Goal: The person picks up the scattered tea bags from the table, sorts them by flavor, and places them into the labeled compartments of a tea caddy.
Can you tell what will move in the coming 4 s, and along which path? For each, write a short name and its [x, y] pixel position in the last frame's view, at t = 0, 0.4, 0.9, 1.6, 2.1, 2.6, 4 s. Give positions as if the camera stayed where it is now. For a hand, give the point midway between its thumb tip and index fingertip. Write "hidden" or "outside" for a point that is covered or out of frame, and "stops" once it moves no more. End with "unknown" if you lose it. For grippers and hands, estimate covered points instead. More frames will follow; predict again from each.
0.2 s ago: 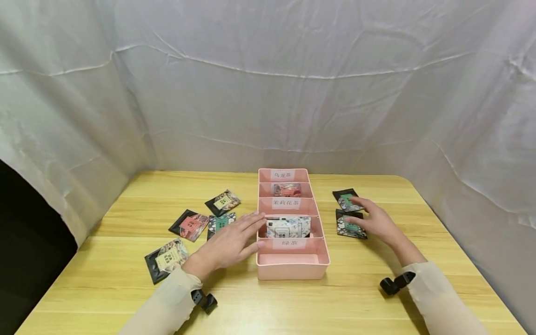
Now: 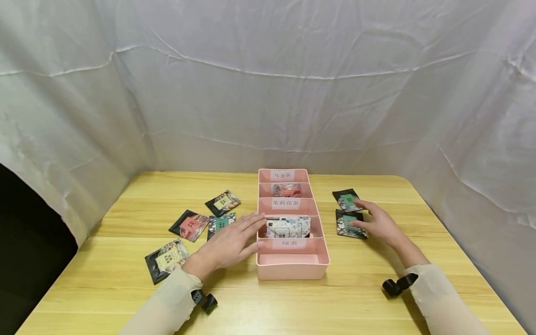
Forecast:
green and black tea bag: [351, 224] [351, 224] [351, 223] [353, 224] [355, 224] [356, 224] [351, 211]
right hand: [353, 211] [355, 216] [356, 219] [357, 221] [358, 220] [357, 218] [359, 204]

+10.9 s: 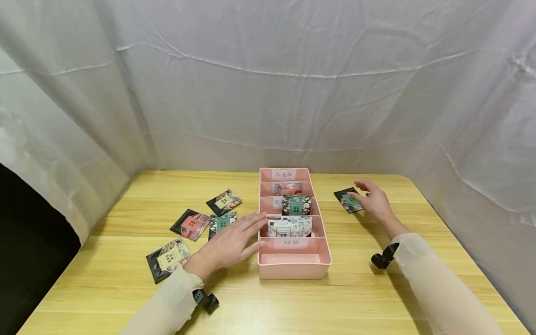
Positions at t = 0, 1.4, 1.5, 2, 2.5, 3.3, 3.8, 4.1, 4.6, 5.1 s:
green and black tea bag: [349, 199] [350, 199] [350, 198] [352, 199] [351, 199] [348, 198] [347, 196] [345, 195] [343, 191] [339, 191]

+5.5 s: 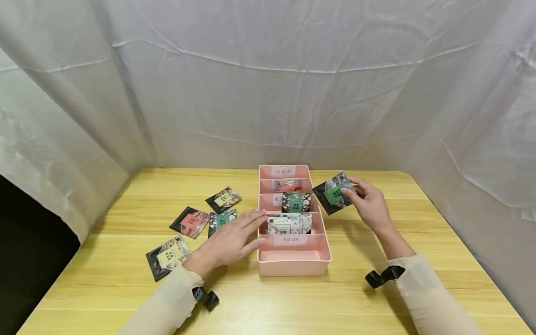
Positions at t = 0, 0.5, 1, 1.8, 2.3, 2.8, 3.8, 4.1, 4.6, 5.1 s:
green and black tea bag: [334, 194] [328, 200] [324, 203] [312, 216] [306, 228] [299, 242] [294, 251] stops
right hand: [344, 184] [337, 189] [331, 193] [317, 206] [308, 218] [298, 231] [291, 248] [298, 239] [309, 226] [316, 235]

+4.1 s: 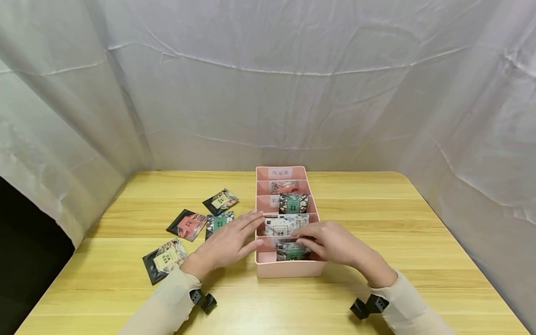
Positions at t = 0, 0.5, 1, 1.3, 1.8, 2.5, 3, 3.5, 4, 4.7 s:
right hand: [296, 240] [307, 226] [313, 235] [316, 239] [315, 243] stops

